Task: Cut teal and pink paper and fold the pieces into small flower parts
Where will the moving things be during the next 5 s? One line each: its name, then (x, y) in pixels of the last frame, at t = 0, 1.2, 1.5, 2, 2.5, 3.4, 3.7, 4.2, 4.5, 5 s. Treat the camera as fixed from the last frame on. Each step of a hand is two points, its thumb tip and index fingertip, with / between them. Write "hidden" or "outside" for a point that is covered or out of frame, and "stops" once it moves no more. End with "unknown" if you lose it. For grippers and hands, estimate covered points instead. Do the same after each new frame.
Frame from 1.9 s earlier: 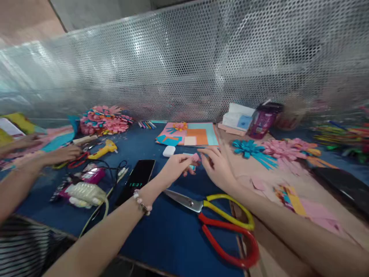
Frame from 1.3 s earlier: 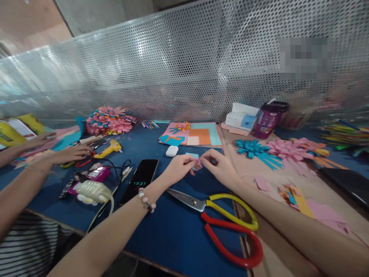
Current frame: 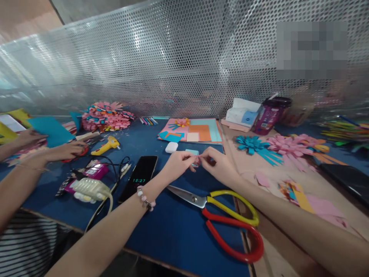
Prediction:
small folded pink paper piece: (197, 162) (197, 163) (197, 163) (196, 158) (201, 161) (203, 163) (203, 164) (203, 166) (201, 165) (206, 155)
left hand: (198, 157)/(200, 163) (198, 160)/(199, 167) (198, 158)/(200, 164) (197, 155)/(198, 162) (203, 158)/(204, 165) (204, 161)/(204, 165) (204, 164)/(205, 168) (204, 166)/(205, 171) (203, 165)/(202, 170) (198, 153)/(201, 157)
right hand: (202, 159)/(201, 162) (201, 161)/(200, 164) (202, 161)/(200, 162) (201, 165)/(196, 158) (207, 155)/(205, 160) (206, 157)/(208, 167) (205, 161)/(207, 169) (203, 160)/(207, 172) (203, 162)/(205, 172) (210, 150)/(212, 161)

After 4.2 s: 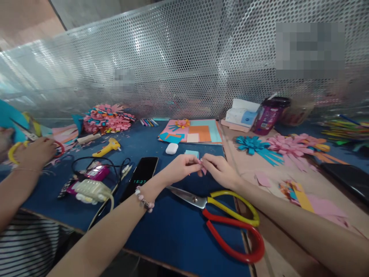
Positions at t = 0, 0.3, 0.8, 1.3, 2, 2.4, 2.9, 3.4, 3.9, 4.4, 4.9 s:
small folded pink paper piece: (202, 166) (200, 165) (205, 155) (209, 158) (206, 159) (208, 159) (210, 160) (210, 160) hidden hidden hidden
left hand: (203, 166)/(204, 171) (202, 166)/(201, 171) (197, 154)/(200, 158) (192, 167)/(191, 161) (194, 163)/(190, 157) (199, 165)/(200, 153) (192, 161)/(189, 145) (191, 158)/(188, 142) (191, 145)/(196, 152) (192, 150)/(190, 150) (200, 161)/(195, 154)
right hand: (202, 161)/(207, 172) (202, 163)/(204, 172) (209, 151)/(211, 161) (209, 152)/(213, 161) (207, 158)/(211, 159) (198, 159)/(199, 157) (213, 148)/(213, 147) (211, 148)/(207, 145) (200, 151)/(202, 159) (193, 167)/(197, 151) (202, 156)/(202, 159)

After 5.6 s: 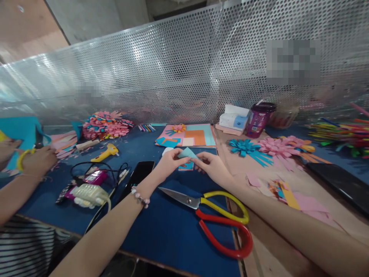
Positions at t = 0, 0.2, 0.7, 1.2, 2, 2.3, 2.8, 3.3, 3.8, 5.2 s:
light teal paper square: (187, 154) (187, 154) (188, 155) (190, 157) (190, 161) stops

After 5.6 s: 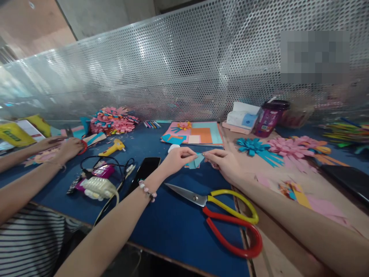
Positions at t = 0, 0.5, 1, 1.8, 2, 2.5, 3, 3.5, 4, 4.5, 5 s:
left hand: (197, 157)/(198, 158) (196, 157)/(197, 157) (197, 159)/(197, 161) (196, 157)/(197, 157) (197, 158)/(197, 158) (198, 158)/(198, 159) (198, 157)/(198, 158) (198, 157)/(198, 158) (193, 151)/(194, 151) (196, 156)/(197, 156) (197, 156)/(197, 156)
right hand: (206, 154)/(204, 157) (206, 155)/(204, 157) (203, 156)/(205, 162) (199, 160)/(205, 166) (197, 162)/(202, 167) (196, 165)/(197, 169) (196, 167)/(200, 173) (197, 168)/(200, 174) (197, 168)/(198, 172) (197, 168)/(200, 174) (199, 164)/(201, 172)

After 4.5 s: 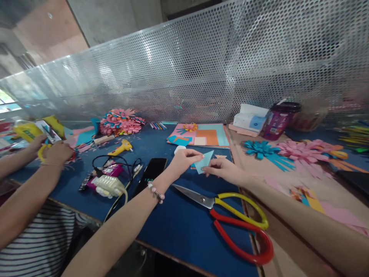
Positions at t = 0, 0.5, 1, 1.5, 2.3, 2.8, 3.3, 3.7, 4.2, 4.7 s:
right hand: (204, 170)/(206, 176) (206, 166)/(208, 174) (208, 161)/(210, 166) (208, 161)/(210, 168) (207, 162)/(211, 169) (208, 161)/(211, 168) stops

